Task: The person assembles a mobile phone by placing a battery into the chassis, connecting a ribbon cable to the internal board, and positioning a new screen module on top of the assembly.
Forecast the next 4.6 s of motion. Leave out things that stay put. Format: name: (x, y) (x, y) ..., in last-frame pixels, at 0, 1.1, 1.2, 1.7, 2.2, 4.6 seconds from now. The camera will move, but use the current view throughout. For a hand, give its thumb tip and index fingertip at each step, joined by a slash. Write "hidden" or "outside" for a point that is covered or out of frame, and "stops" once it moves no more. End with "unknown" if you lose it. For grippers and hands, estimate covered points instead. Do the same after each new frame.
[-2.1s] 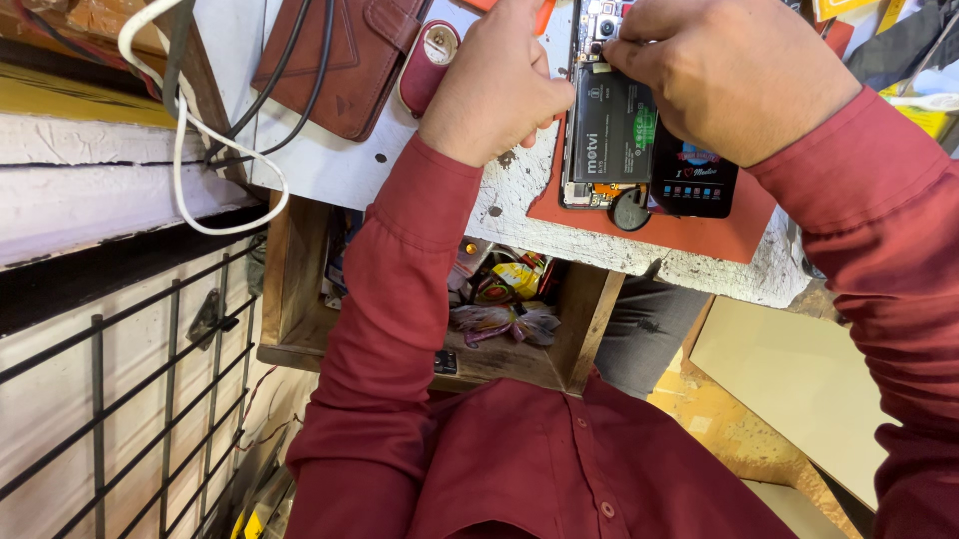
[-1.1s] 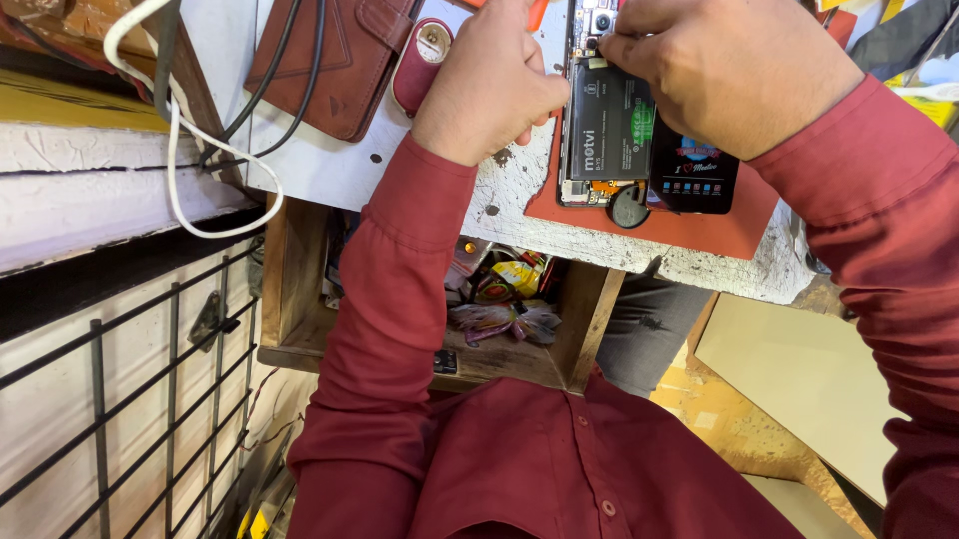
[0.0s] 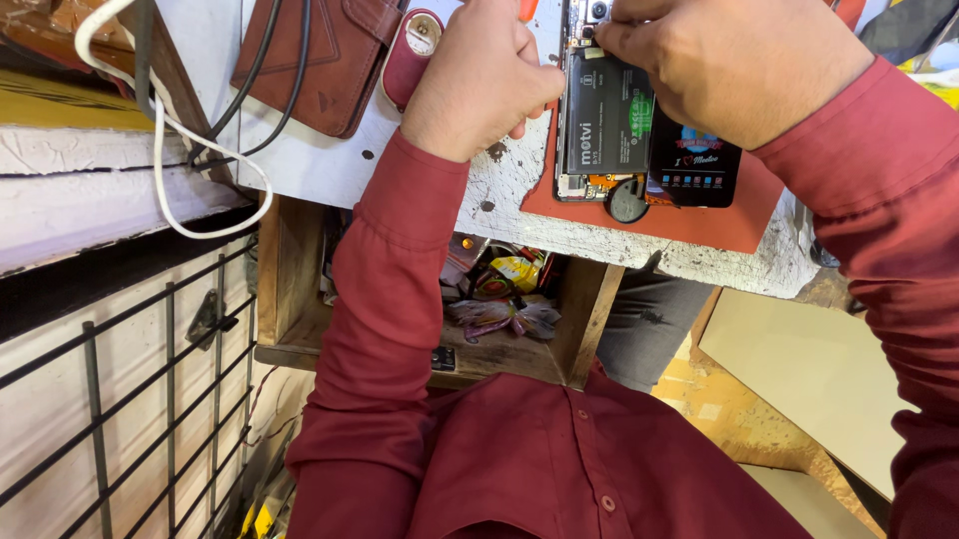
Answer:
open phone chassis with battery: (602, 90) (605, 90) (605, 89) (605, 89) (605, 89) (612, 68)
left hand: (553, 75)/(540, 39) (554, 75)/(524, 99) (553, 74)/(527, 100) (552, 72)/(528, 101) (552, 71)/(528, 99) (556, 66)/outside
right hand: (650, 66)/(610, 41) (655, 61)/(611, 33) (650, 55)/(611, 34) (647, 56)/(611, 33) (641, 56)/(615, 33) (672, 2)/outside

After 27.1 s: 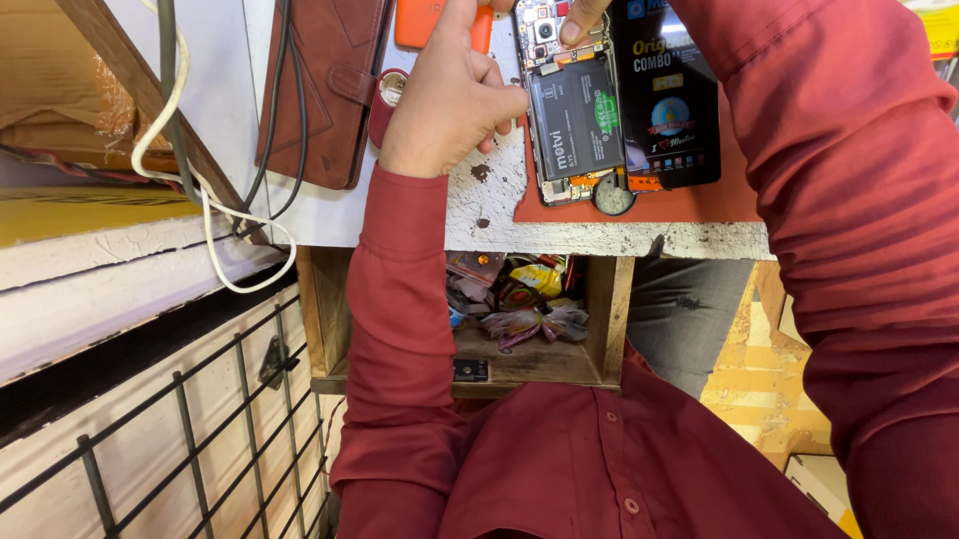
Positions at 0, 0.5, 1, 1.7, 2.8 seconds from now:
open phone chassis with battery: (571, 93) (571, 92) (561, 109) (536, 85) (536, 85)
left hand: (520, 96)/outside (520, 95)/outside (513, 110)/(505, 24) (581, 212)/(559, 173) (582, 199)/(562, 163)

